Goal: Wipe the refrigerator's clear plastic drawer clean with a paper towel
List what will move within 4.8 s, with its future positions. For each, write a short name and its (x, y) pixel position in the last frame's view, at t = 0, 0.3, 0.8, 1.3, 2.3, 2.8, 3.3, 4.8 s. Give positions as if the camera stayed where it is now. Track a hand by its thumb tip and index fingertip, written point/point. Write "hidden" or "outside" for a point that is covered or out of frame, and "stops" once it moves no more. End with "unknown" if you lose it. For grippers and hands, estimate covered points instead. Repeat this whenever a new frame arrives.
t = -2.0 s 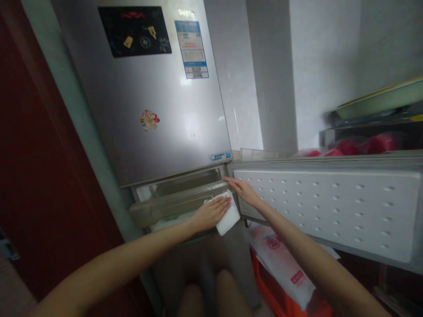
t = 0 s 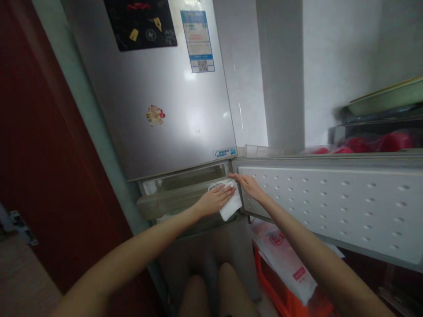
white paper towel: (229, 200) (226, 211) (226, 206) (222, 207) (225, 203) (229, 202) (232, 202) (228, 210)
left hand: (226, 201)/(235, 194) (226, 211)/(233, 205) (223, 206)/(232, 200) (219, 207)/(228, 201) (222, 202)/(231, 195) (227, 202)/(235, 195) (230, 201)/(238, 194) (227, 209)/(235, 201)

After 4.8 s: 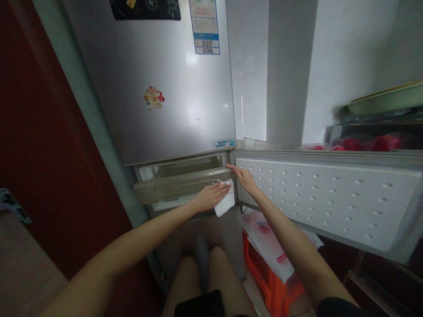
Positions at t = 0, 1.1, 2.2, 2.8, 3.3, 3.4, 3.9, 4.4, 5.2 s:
white paper towel: (223, 198) (221, 198) (188, 209) (189, 190) (199, 185) (198, 185) (195, 186) (194, 187) (198, 185)
left hand: (222, 197)/(230, 190) (219, 198)/(228, 191) (191, 215)/(192, 205) (193, 190)/(197, 182) (208, 185)/(207, 175) (207, 185)/(206, 176) (201, 184)/(198, 177) (204, 187)/(198, 179) (208, 186)/(203, 177)
right hand: (233, 167)/(225, 166) (232, 168)/(224, 167) (225, 167)/(222, 167) (219, 171)/(216, 169) stops

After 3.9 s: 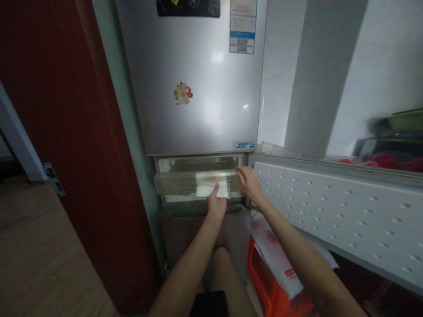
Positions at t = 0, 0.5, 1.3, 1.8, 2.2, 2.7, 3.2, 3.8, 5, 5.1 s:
white paper towel: (211, 185) (212, 185) (215, 184) (217, 183) (197, 184) (192, 185) (218, 183) (191, 185) stops
left hand: (219, 184)/(215, 176) (221, 187)/(216, 178) (225, 186)/(221, 177) (227, 185)/(222, 177) (207, 186)/(203, 178) (199, 188)/(195, 180) (228, 186)/(223, 178) (198, 189)/(195, 183) stops

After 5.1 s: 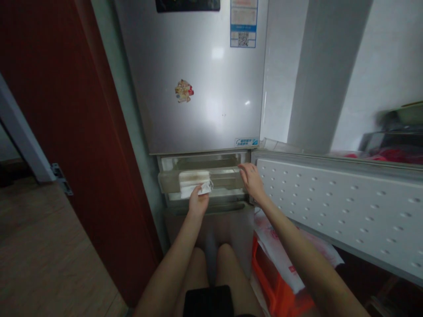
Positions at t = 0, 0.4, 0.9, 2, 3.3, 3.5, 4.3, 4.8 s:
white paper towel: (195, 183) (217, 181) (198, 183) (197, 183) (207, 192) (208, 191) (213, 186) (195, 186)
left hand: (203, 186)/(201, 179) (226, 184)/(222, 176) (206, 185)/(203, 178) (206, 186)/(203, 179) (203, 195)/(207, 184) (202, 196)/(211, 185) (213, 192)/(220, 186) (192, 193)/(200, 181)

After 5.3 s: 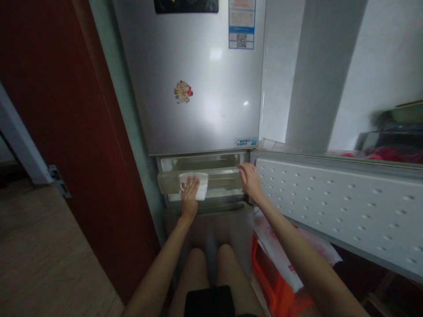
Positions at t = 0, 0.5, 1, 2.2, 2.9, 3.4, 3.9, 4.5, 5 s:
white paper towel: (194, 186) (196, 183) (209, 184) (219, 186) (195, 189) (219, 188) (200, 190) (205, 187) (206, 186)
left hand: (192, 195)/(200, 179) (195, 193)/(204, 179) (208, 193)/(217, 180) (218, 191)/(229, 183) (194, 196)/(204, 184) (218, 193)/(229, 185) (198, 197)/(208, 188) (208, 194)/(213, 183) (192, 203)/(190, 194)
right hand: (241, 171)/(237, 167) (241, 172)/(237, 167) (241, 171)/(237, 167) (241, 171)/(237, 167) (241, 171)/(236, 167) (241, 171)/(237, 167) (241, 170)/(237, 165) (207, 200)/(207, 197) (213, 189)/(211, 190)

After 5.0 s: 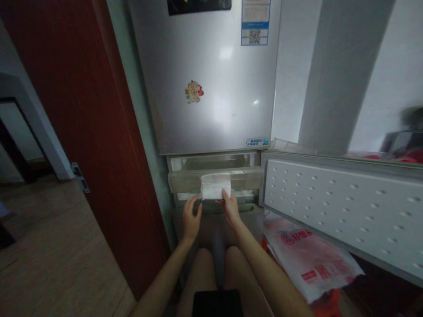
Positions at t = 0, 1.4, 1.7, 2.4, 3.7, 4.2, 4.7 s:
white paper towel: (215, 187) (217, 188) (225, 187) (201, 185) (202, 190) (228, 188) (203, 187)
left hand: (201, 203)/(199, 195) (210, 193)/(211, 192) (190, 188)/(195, 187) (185, 172)/(189, 172) (185, 173)/(190, 170) stops
right hand: (223, 190)/(220, 190) (212, 197)/(206, 186) (225, 191)/(219, 181) (197, 192)/(189, 182) (199, 196)/(192, 188) (228, 194)/(220, 185) (202, 194)/(195, 183)

